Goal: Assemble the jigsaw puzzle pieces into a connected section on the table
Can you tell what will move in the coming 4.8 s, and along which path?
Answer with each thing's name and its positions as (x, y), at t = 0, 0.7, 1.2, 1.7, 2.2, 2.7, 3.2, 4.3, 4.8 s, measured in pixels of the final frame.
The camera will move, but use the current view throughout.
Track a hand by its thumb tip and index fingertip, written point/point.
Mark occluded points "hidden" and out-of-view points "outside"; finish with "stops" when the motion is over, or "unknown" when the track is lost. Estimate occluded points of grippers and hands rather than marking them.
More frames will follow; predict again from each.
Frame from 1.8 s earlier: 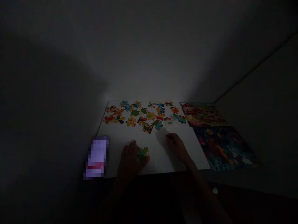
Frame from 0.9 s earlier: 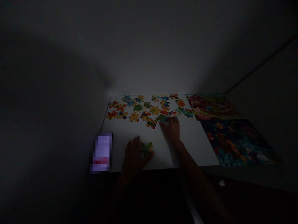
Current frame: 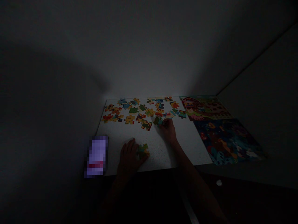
teal and green puzzle piece: (158, 122) (162, 130) (162, 134) (161, 136) (158, 140) (156, 144) (156, 145) (156, 143) (153, 149)
right hand: (160, 124)/(164, 122) (163, 133)/(165, 132) (164, 134)/(165, 133) (163, 134)/(166, 132) (160, 136)/(158, 134) (157, 139)/(155, 138) (156, 140)/(154, 138) (159, 139)/(157, 134) (155, 143)/(154, 140)

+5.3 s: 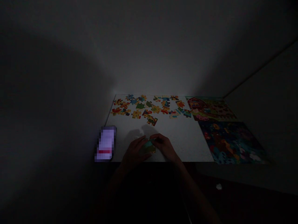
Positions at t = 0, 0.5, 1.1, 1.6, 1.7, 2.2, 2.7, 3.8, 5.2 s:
green and yellow puzzle piece: (151, 149) (150, 149) (153, 144) (157, 145) stops
left hand: (149, 154)/(147, 140) (146, 152)/(147, 140) (143, 151)/(144, 139) (148, 151)/(149, 141) stops
right hand: (152, 142)/(151, 139) (153, 141)/(151, 137) (151, 150)/(151, 138) (157, 150)/(157, 138) (157, 150)/(157, 138) (157, 150)/(157, 138) (157, 150)/(157, 139) (157, 150)/(157, 139) (159, 144)/(160, 134)

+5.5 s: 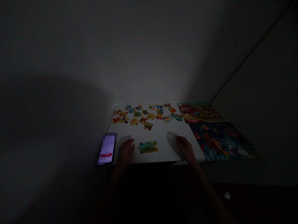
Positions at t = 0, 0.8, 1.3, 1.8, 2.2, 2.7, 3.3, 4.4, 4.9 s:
left hand: (133, 145)/(135, 140) (144, 131)/(146, 127) (144, 131)/(146, 129) (142, 130)/(144, 130) (141, 129)/(142, 128) (144, 129)/(143, 126) stops
right hand: (175, 140)/(175, 138) (171, 125)/(170, 123) (171, 125)/(170, 124) (172, 125)/(171, 124) (168, 126)/(166, 123) (154, 120)/(154, 116) stops

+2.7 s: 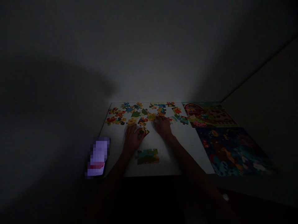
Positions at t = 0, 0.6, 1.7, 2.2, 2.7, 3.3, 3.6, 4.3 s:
yellow puzzle piece: (151, 117) (152, 117) (152, 117) (152, 117) (154, 117) (160, 124) (162, 128) (164, 137)
left hand: (144, 133)/(142, 129) (142, 133)/(141, 128) (142, 133)/(140, 128) (142, 133)/(140, 128) (142, 132)/(140, 128) (141, 133)/(140, 128) (137, 135)/(139, 131) (148, 163)/(151, 158)
right hand: (155, 122)/(156, 117) (151, 121)/(156, 115) (152, 120)/(156, 117) (153, 121)/(157, 117) (155, 119)/(160, 117) (160, 126)/(162, 120) (163, 130)/(166, 126) (167, 139)/(170, 138)

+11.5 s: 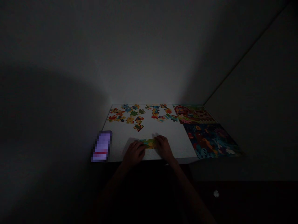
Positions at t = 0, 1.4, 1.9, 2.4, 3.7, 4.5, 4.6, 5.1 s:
red and orange puzzle piece: (155, 116) (155, 116) (155, 116) (155, 116) (155, 116) (151, 120) (151, 121) (152, 123)
left hand: (144, 150)/(147, 147) (147, 155)/(151, 149) stops
right hand: (158, 142)/(153, 139) (167, 119)/(166, 118) (166, 121)/(164, 120) (166, 121)/(165, 120) (153, 123)/(154, 118) (152, 126)/(150, 122) (152, 126)/(150, 123) (153, 126)/(152, 121)

